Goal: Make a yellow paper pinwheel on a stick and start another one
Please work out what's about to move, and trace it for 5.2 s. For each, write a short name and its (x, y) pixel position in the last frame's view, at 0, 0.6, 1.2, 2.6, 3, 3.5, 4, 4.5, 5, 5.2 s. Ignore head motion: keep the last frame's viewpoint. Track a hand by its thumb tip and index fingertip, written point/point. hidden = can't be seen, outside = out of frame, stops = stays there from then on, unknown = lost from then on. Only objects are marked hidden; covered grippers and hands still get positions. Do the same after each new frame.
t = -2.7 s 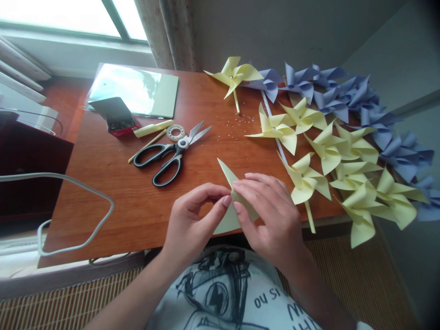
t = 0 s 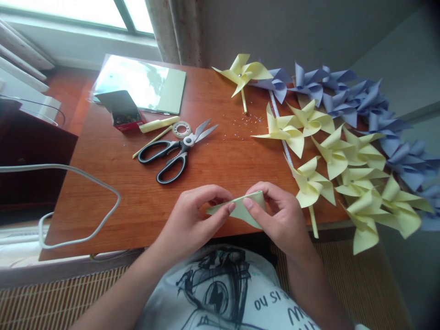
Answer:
pale yellow-green paper sheet: (242, 208) (245, 211) (239, 201) (206, 184) (170, 168) (177, 176) (183, 172) (194, 148) (205, 125) (209, 131)
black-handled scissors: (179, 148) (179, 148) (179, 148) (179, 148) (179, 148) (186, 147) (224, 172) (230, 171) (251, 154) (247, 150)
left hand: (236, 205)/(235, 208) (236, 203)/(233, 211) (229, 198)/(228, 203) (185, 178)/(183, 177) (172, 174)/(166, 171) (176, 178)/(171, 169) (183, 175)/(180, 165) (195, 150)/(196, 141) (206, 123)/(207, 119) (209, 129)/(209, 126)
right hand: (244, 201)/(246, 204) (251, 193)/(251, 201) (248, 191)/(248, 194) (229, 193)/(230, 206) (204, 196)/(203, 197) (195, 182)/(197, 182) (224, 190)/(238, 179) (236, 186)/(242, 185) (248, 172)/(245, 175) (246, 168)/(241, 173)

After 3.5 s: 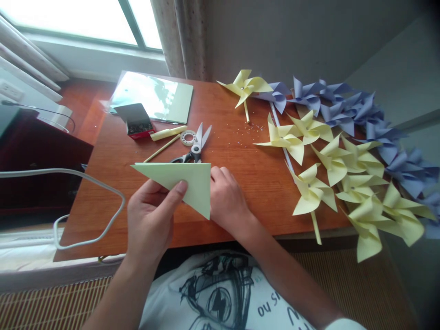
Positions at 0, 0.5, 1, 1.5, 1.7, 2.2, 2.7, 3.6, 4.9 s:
pale yellow-green paper sheet: (188, 181) (192, 177) (204, 156) (214, 135) (217, 140) stops
black-handled scissors: (194, 154) (229, 177) (234, 176) (255, 161) (251, 157) (246, 159) (245, 162) stops
left hand: (187, 183)/(183, 174) (192, 180)/(190, 170) (206, 157)/(206, 149) (215, 133)/(216, 130) (217, 138)/(217, 135) (216, 138)/(215, 133) (214, 138)/(213, 135) (215, 139)/(215, 133) (217, 140)/(216, 137)
right hand: (202, 187)/(203, 187) (229, 195)/(242, 184) (240, 191)/(246, 190) (252, 177)/(249, 180) (251, 174)/(246, 179) (242, 178)/(241, 176) (236, 184)/(240, 178) (239, 182)/(251, 173) (238, 185)/(249, 175)

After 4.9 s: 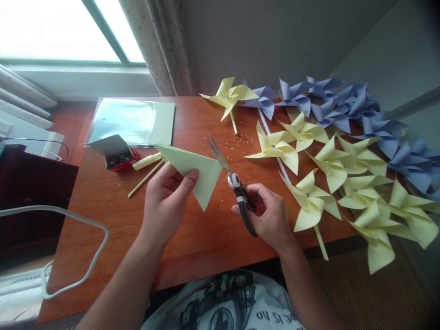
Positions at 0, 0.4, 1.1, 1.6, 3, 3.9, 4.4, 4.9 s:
pale yellow-green paper sheet: (197, 171) (195, 170) (187, 171) (200, 175) (238, 191) (237, 193) (236, 186) (238, 197)
black-handled scissors: (237, 187) (243, 180) (234, 173) (234, 175) (225, 167) stops
left hand: (199, 173)/(198, 168) (196, 171)/(196, 165) (188, 169)/(187, 164) (202, 176)/(203, 172) (225, 196)/(231, 177) (218, 188)/(224, 172) (220, 191)/(228, 186) (210, 180)/(217, 176)
right hand: (231, 211)/(242, 198) (233, 200)/(242, 193) (241, 192)/(241, 179) (241, 191)/(243, 173) (250, 203)/(253, 166) (260, 205)/(262, 165) (263, 192)/(262, 174) (266, 193)/(259, 194)

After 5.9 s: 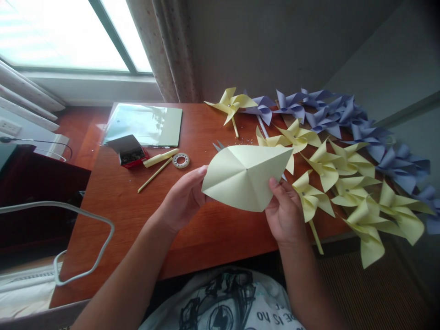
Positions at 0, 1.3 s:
pale yellow-green paper sheet: (246, 175) (209, 156)
black-handled scissors: (219, 147) (241, 179)
left hand: (209, 167)/(225, 171) (217, 172)/(216, 169)
right hand: (271, 179)/(265, 176) (245, 188)/(244, 179)

